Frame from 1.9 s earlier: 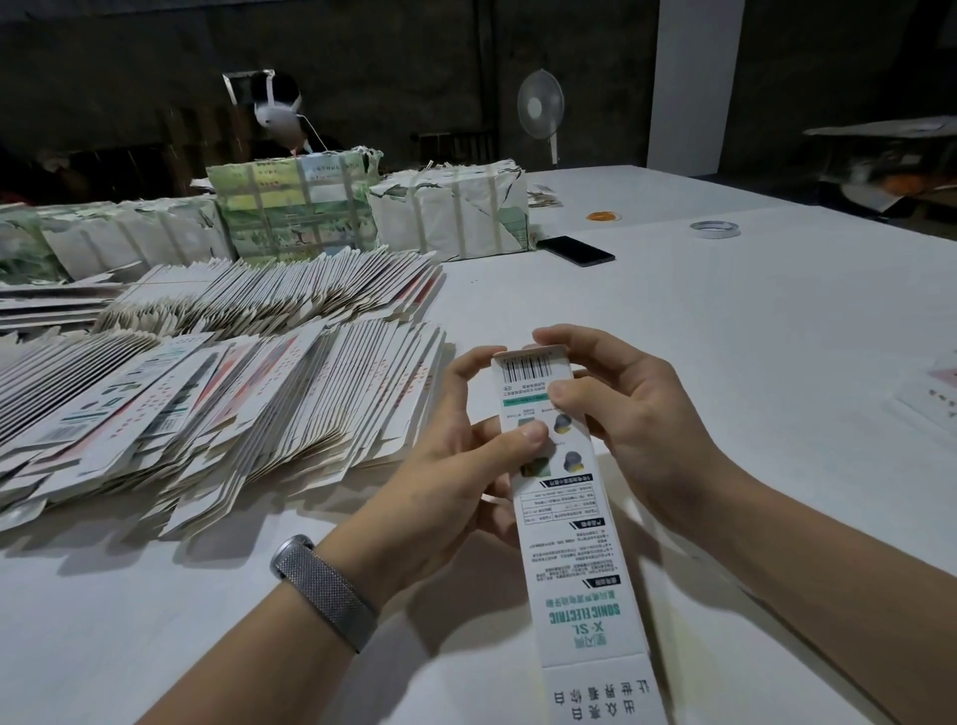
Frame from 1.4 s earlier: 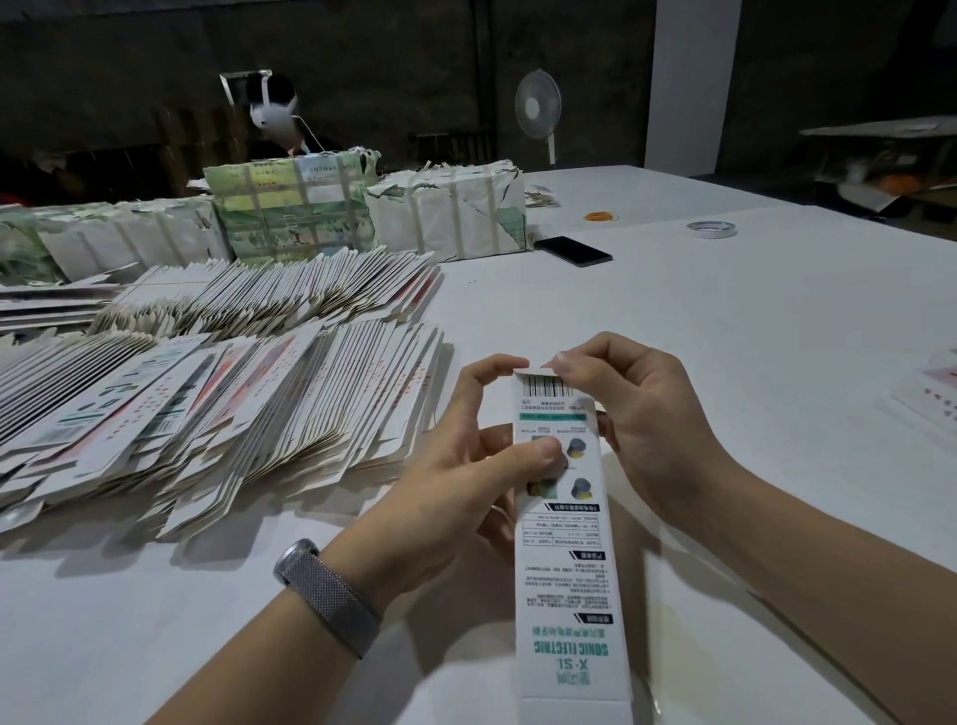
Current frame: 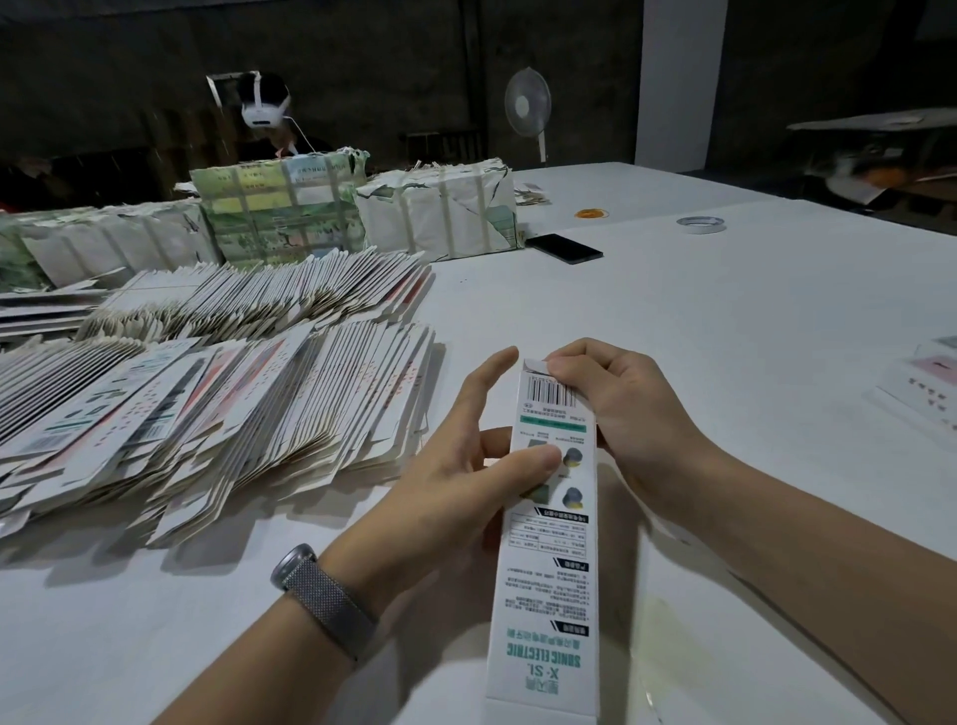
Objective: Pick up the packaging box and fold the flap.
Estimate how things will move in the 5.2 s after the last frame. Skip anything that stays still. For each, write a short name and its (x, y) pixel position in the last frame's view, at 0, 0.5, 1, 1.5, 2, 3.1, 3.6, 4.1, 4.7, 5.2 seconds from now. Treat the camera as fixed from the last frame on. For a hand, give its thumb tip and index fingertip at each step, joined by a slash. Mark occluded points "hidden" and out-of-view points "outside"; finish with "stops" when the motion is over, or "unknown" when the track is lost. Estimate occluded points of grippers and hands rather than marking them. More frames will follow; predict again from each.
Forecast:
white toothbrush packaging box: (549, 538) (537, 538) (538, 527) (540, 522) (543, 512) (671, 448) outside outside hidden hidden
left hand: (553, 458)/(526, 350) (553, 456)/(536, 368) (538, 433)/(508, 367) (540, 429)/(513, 365) (541, 420)/(505, 359) (448, 374)/(441, 331) unknown
right hand: (547, 359)/(544, 387) (546, 356)/(535, 390) (533, 372)/(545, 347) (539, 372)/(548, 366) (527, 364)/(528, 348) (572, 407)/(561, 355) outside (663, 324)/(648, 307) (317, 391)/(316, 388) (402, 347)/(402, 344)

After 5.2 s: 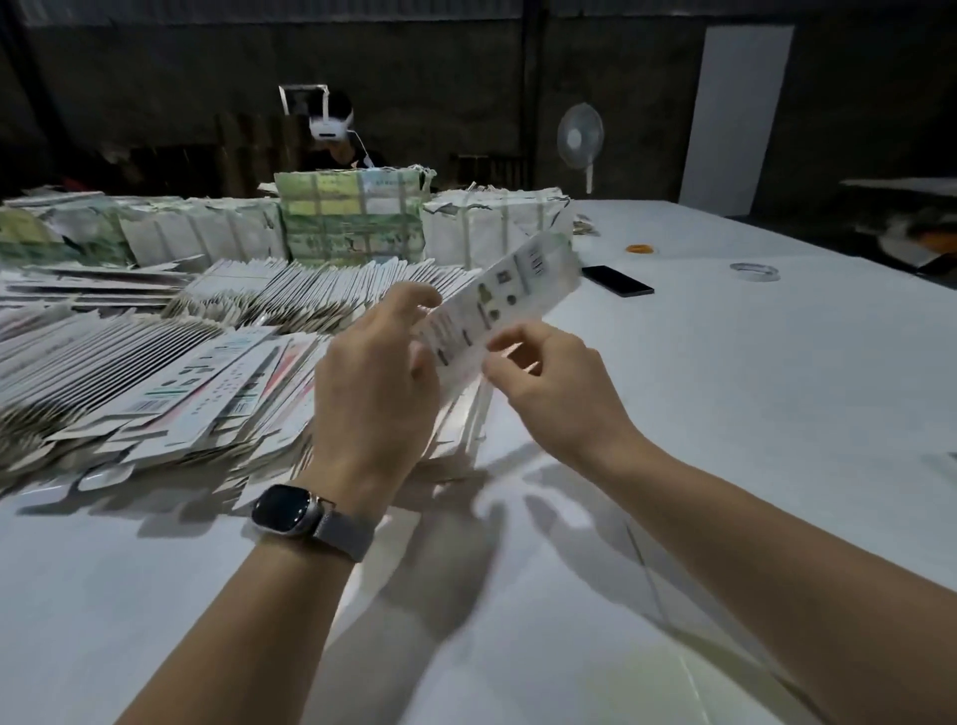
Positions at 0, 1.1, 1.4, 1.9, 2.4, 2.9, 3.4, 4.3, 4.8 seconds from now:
white toothbrush packaging box: (490, 311) (549, 447) (551, 456) (588, 466) (592, 481) (605, 497) (618, 518) stops
left hand: (406, 343)/(431, 297) (493, 369)/(595, 393) (521, 378)/(586, 403) (552, 381)/(584, 397) (552, 395)/(534, 323) (560, 407)/(564, 340) (579, 426)/(594, 365) (580, 419)/(580, 362) (581, 418)/(583, 374)
right hand: (484, 357)/(484, 353) (555, 411)/(552, 365) (558, 420)/(551, 364) (597, 387)/(574, 373) (588, 404)/(566, 386) (600, 376)/(595, 324) (630, 394)/(613, 371) (617, 398)/(604, 366) (622, 400)/(605, 366)

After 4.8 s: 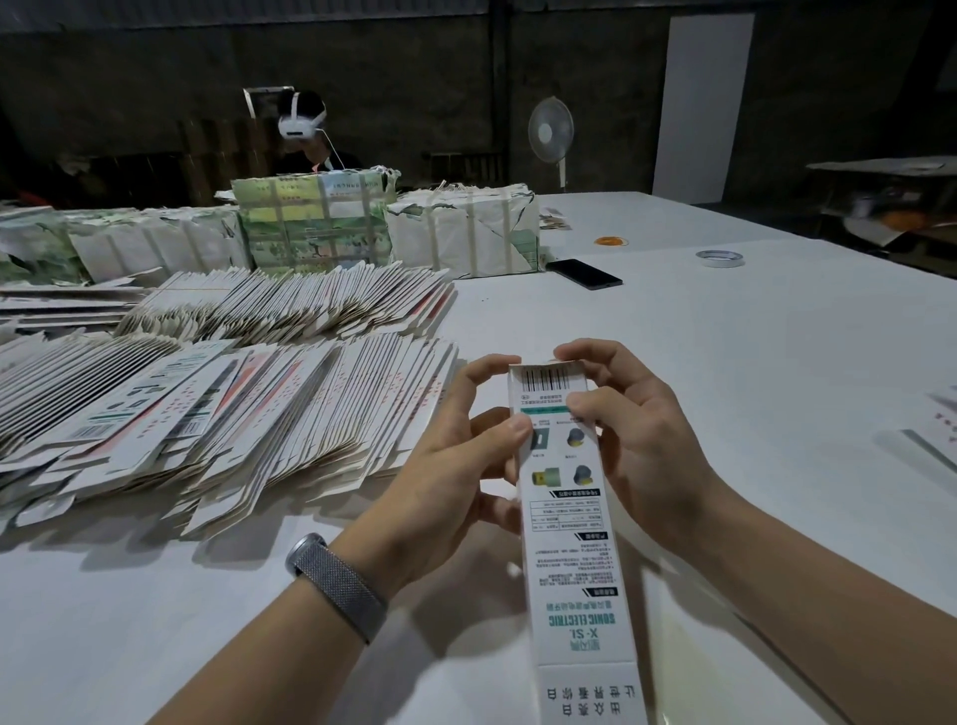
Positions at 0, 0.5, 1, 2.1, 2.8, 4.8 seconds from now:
white toothbrush packaging box: (570, 523) (571, 538) (580, 545) (589, 558) (584, 537) (829, 357)
left hand: (531, 421)/(531, 376) (539, 428)/(545, 379) (544, 434)/(553, 388) (555, 449)/(561, 392) (543, 429)/(552, 384) (479, 410)/(488, 353)
right hand: (574, 400)/(554, 366) (562, 377)/(574, 391) (558, 390)/(548, 395) (574, 389)/(564, 401) (576, 373)/(573, 367) (728, 365)/(717, 304)

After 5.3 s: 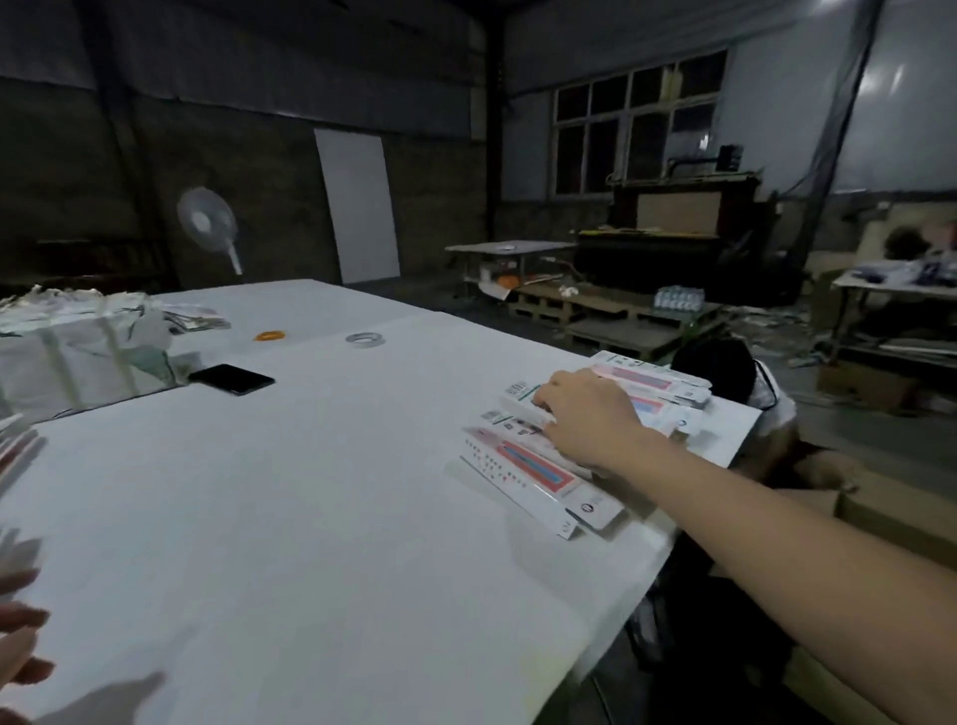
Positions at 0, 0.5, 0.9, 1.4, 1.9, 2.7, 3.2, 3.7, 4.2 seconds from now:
white toothbrush packaging box: (583, 426) (564, 434) (564, 434) hidden hidden hidden hidden hidden hidden
white toothbrush packaging box: hidden hidden hidden outside outside outside outside (23, 666) (37, 651)
right hand: (548, 413)/(532, 396) (362, 452)/(362, 443) outside outside outside outside outside (7, 631)/outside (29, 589)/outside

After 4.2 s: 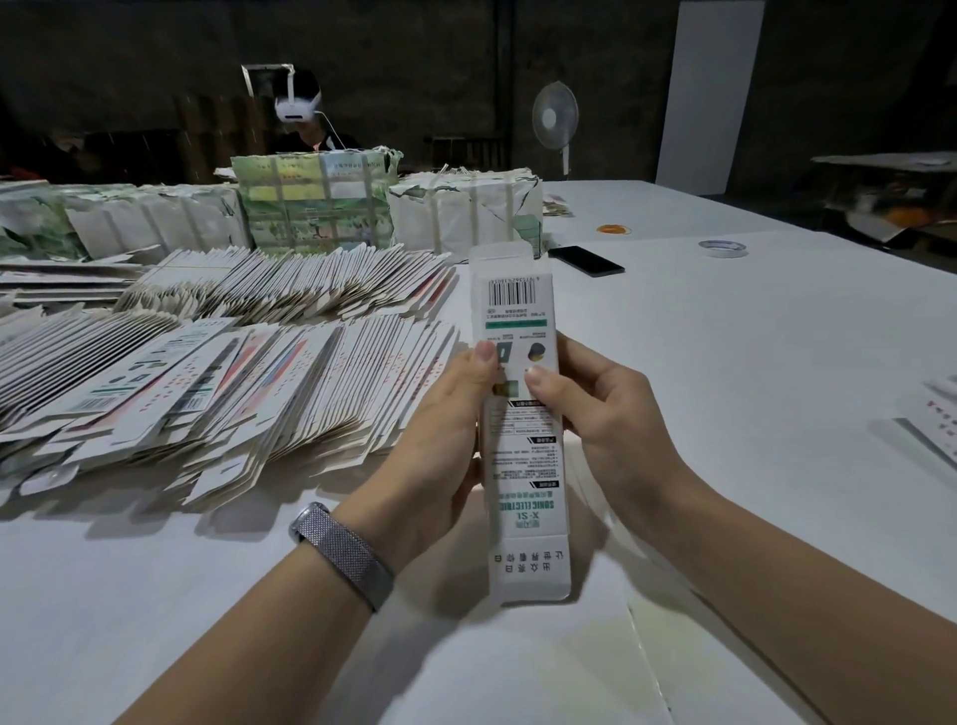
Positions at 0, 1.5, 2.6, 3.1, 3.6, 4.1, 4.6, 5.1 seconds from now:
white toothbrush packaging box: (523, 422) (549, 475) (549, 488) (565, 493) (579, 522) (568, 514) (566, 517) (567, 521)
left hand: (497, 347)/(535, 348) (502, 366)/(517, 321) (517, 377)/(511, 326) (522, 376)/(523, 349) (541, 400)/(543, 363) (536, 398)/(548, 366) (547, 403)/(557, 359) (557, 410)/(544, 344)
right hand: (530, 372)/(508, 333) (548, 382)/(542, 309) (562, 356)/(565, 321) (561, 360)/(550, 336) (560, 358)/(583, 375) (551, 360)/(546, 378) (560, 363)/(557, 379) (568, 353)/(563, 374)

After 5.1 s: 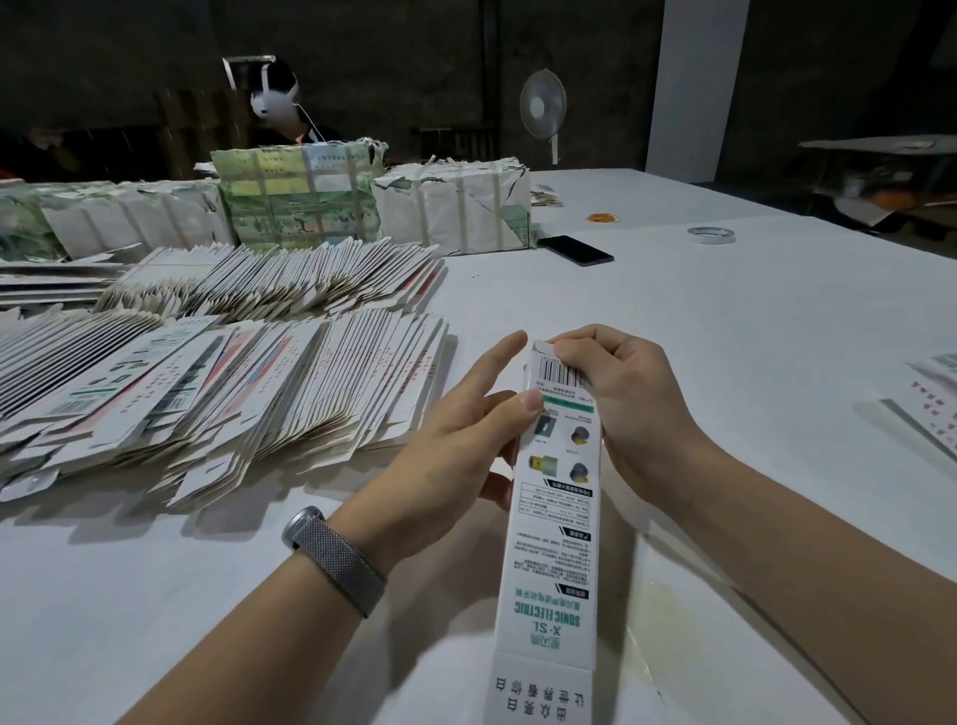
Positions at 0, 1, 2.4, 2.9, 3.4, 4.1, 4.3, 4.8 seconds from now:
white toothbrush packaging box: (553, 511) (542, 480) (639, 362) outside outside hidden hidden hidden
white toothbrush packaging box: hidden hidden hidden hidden hidden hidden (306, 365) (460, 326)
left hand: (543, 399)/(531, 334) (501, 368)/(504, 326) (470, 371)/(449, 314) unknown
right hand: (554, 342)/(549, 364) (539, 349)/(548, 323) (580, 345)/(589, 276) outside (848, 337)/(825, 340) (404, 358)/(390, 369) (411, 365)/(396, 375) (481, 329)/(520, 284)

